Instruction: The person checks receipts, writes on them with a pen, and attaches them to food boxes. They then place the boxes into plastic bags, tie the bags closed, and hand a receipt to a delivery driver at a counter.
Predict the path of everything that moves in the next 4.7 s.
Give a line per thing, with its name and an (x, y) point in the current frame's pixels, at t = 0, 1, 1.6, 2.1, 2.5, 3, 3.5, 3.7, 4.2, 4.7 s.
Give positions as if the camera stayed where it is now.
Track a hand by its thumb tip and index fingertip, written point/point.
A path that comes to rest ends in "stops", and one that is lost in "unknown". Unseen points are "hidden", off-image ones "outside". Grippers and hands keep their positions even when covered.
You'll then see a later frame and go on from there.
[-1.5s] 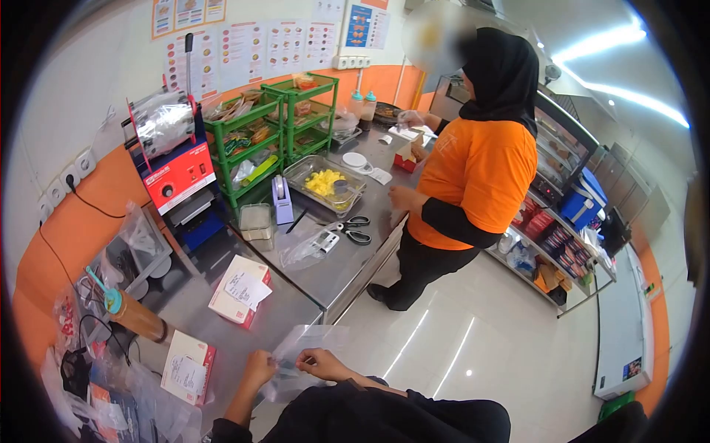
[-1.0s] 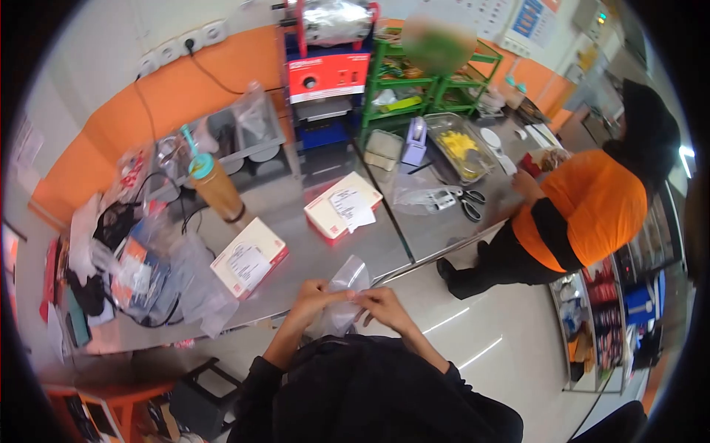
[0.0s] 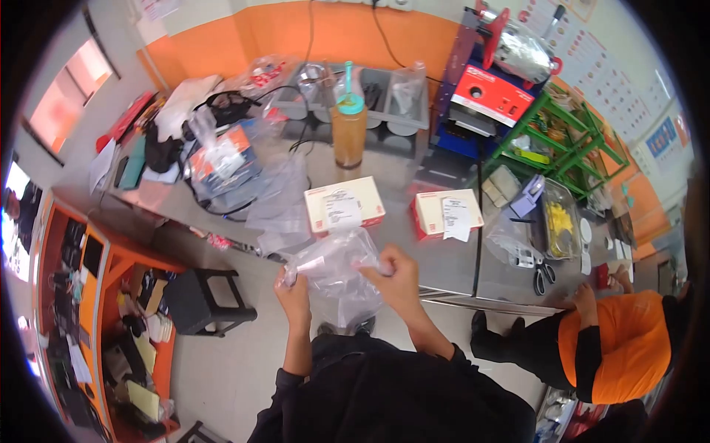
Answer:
clear plastic bag: (336, 275) (256, 368) (179, 336) (256, 326) (348, 222) (315, 205) (338, 198) (311, 189) (330, 187) (329, 173)
red and cream food box with receipt: (344, 206) (344, 206) (343, 206) (355, 187) (324, 152) (341, 220) (353, 200) (346, 214) (346, 199) (337, 184)
left hand: (292, 269)/(292, 271) (219, 364)/(201, 360) (194, 365)/(185, 364) (230, 265)/(225, 253) (287, 182)/(297, 175) (282, 203)/(281, 192) (288, 217)/(289, 219) (262, 153)/(267, 162) (265, 153)/(275, 161) (269, 146)/(276, 148)
right hand: (370, 263)/(392, 268) (289, 354)/(296, 351) (349, 251)/(340, 226) (368, 212)/(341, 168) (335, 188)/(317, 127) (353, 242)/(339, 190) (356, 218)/(357, 175) (356, 225)/(348, 189) (406, 173)/(400, 169) (401, 158)/(403, 162)

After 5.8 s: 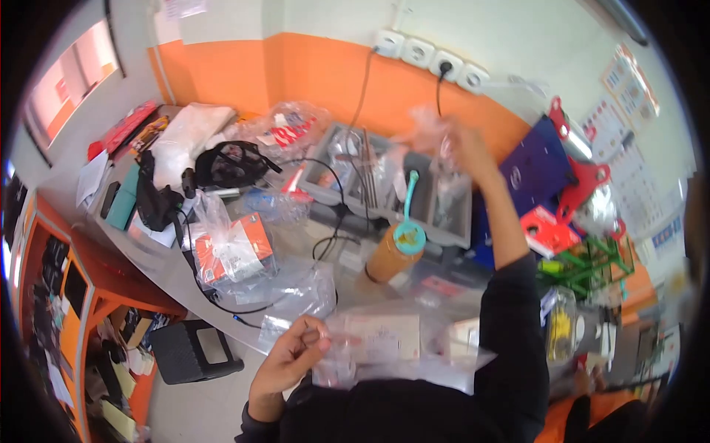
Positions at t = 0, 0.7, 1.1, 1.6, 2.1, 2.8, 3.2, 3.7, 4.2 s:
clear plastic bag: (383, 341) (377, 347) (407, 359) (395, 337) (381, 347) (403, 281) (369, 337) (385, 332) (377, 346)
red and cream food box with receipt: (380, 337) (380, 337) (380, 337) (380, 337) (413, 353) (413, 301) (374, 318) (369, 344) (369, 344)
left hand: (324, 343)/(324, 334) (340, 361)/(338, 330) (356, 373)/(342, 310) (392, 372)/(384, 307) (399, 346)/(395, 330) (405, 292)/(407, 272) (378, 328)/(388, 323) (379, 340)/(383, 328) (380, 361)/(389, 355)
right hand: (445, 140)/(442, 132) (391, 338)/(394, 315) (477, 357)/(478, 347) (418, 349)/(423, 338) (434, 344)/(436, 329) (387, 347)/(421, 307) (372, 377)/(359, 367) (445, 218)/(443, 217) (453, 213)/(451, 210)

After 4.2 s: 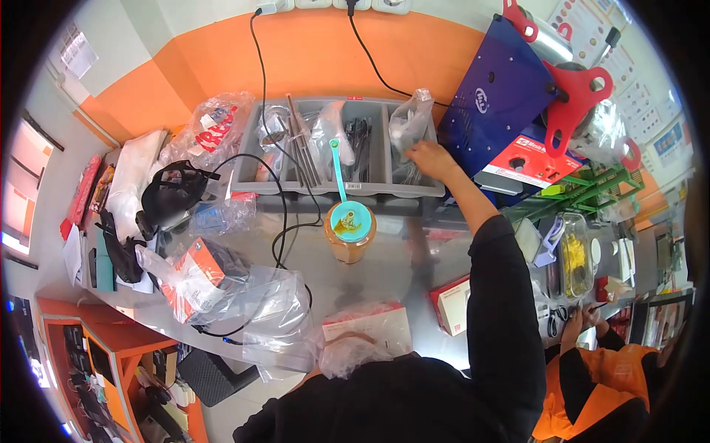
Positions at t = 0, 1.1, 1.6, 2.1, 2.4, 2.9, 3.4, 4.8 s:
clear plastic bag: (357, 343) (367, 310) (367, 316) (369, 317) (373, 320) (369, 318) (371, 315) (363, 301)
red and cream food box with receipt: (451, 305) (451, 305) (451, 305) (451, 305) (451, 305) (451, 305) (451, 305) (448, 322)
left hand: (364, 359)/(373, 349) (373, 327)/(377, 302) (374, 329)/(372, 310) (372, 324)/(370, 304) (374, 329)/(367, 306) (371, 326)/(368, 304) (376, 329)/(371, 310) (423, 342)/(446, 316)
right hand: (416, 160)/(413, 157) (384, 341)/(377, 338) (380, 341)/(376, 337) (374, 345)/(373, 340) (376, 346)/(375, 342) (373, 335)/(377, 331) (382, 341)/(385, 333) (460, 328)/(478, 316)

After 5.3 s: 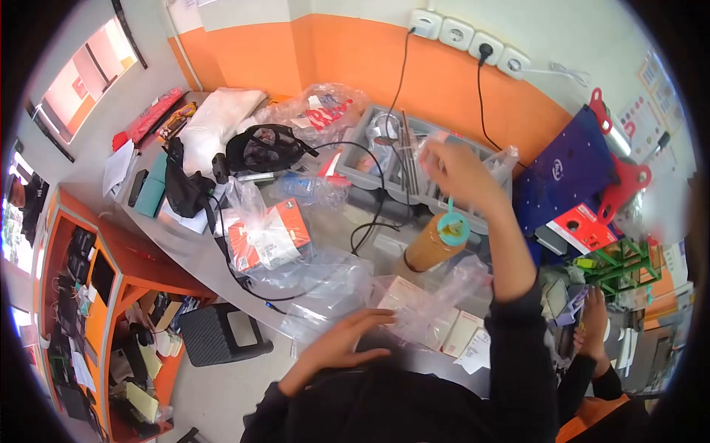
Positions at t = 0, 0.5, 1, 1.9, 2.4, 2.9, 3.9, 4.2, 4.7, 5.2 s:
clear plastic bag: hidden hidden hidden (153, 121) (217, 182) outside (452, 440) (445, 431) (446, 438) outside
left hand: (385, 353)/(394, 321) (220, 292)/(218, 279) (197, 156)/(194, 155) (122, 69)/(130, 74) (143, 28)/(160, 33) outside/(494, 435) outside/(458, 441) (449, 434)/(446, 432) (449, 438)/(449, 435) (455, 436)/(467, 422)
right hand: (432, 165)/(430, 162) (442, 145)/(447, 144) (445, 119)/(450, 119) (209, 117)/(223, 111) (248, 253)/(270, 203) outside outside (445, 442)/(443, 442) outside outside

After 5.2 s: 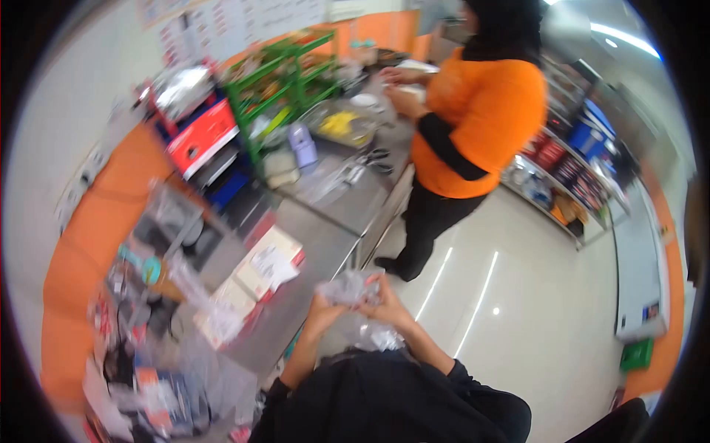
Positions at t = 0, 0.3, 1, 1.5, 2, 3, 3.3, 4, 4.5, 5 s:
red and cream food box with receipt: (268, 262) (268, 262) (268, 262) (268, 262) (268, 262) (336, 189) (253, 184) (280, 255) (271, 251) (271, 251)
clear plastic bag: (357, 305) (385, 311) (430, 277) (372, 300) (326, 299) (227, 280) (267, 252) (256, 229) (252, 225) (248, 223)
left hand: (349, 302)/(341, 285) (351, 300)/(344, 287) (391, 254)/(398, 239) (312, 299)/(311, 292) (309, 360)/(301, 362) (190, 257)/(195, 223) (210, 251)/(212, 227) (224, 256)/(223, 238) (192, 256)/(193, 241) (275, 247)/(245, 237)
right hand: (359, 305)/(366, 289) (411, 299)/(418, 289) (471, 266)/(481, 267) (429, 279)/(422, 264) (300, 311)/(302, 296) (347, 210)/(314, 164) (267, 206)/(241, 147) (303, 267)/(269, 246) (322, 162)/(304, 152) (250, 206)/(248, 200)

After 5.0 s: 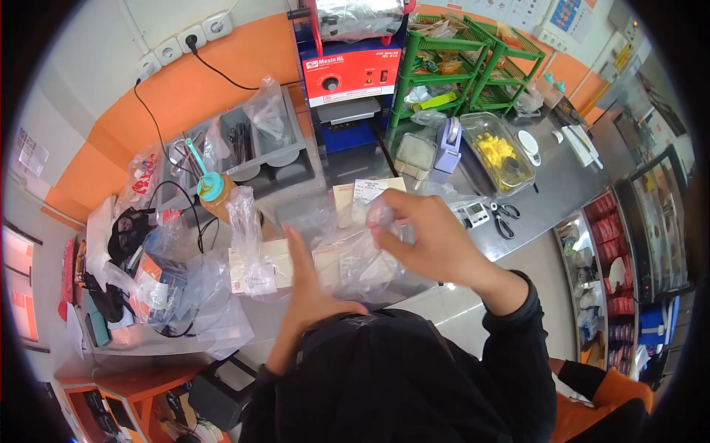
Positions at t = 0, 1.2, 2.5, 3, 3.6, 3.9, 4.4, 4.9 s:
red and cream food box with receipt: (355, 264) (327, 211) (304, 273) (335, 276) (315, 274) (249, 267) (276, 290) (316, 290)
clear plastic bag: (353, 246) (265, 181) (308, 276) (328, 275) (304, 304) (242, 285) (277, 291) (329, 289)
red and cream food box with receipt: (367, 198) (367, 198) (367, 198) (367, 198) (367, 198) (367, 198) (364, 193) (192, 275)
left hand: (364, 292)/(337, 241) (275, 189)/(270, 174) (260, 258)/(271, 249) (256, 271)/(263, 264) (306, 299)/(310, 289) (252, 279)/(253, 266) (281, 285)/(281, 265) (346, 289)/(347, 278)
right hand: (369, 241)/(371, 228) (303, 246)/(311, 220) (277, 137)/(279, 138) (287, 143)/(285, 146) (284, 138)/(280, 139) (287, 148)/(278, 140) (376, 216)/(330, 172) (195, 307)/(142, 300)

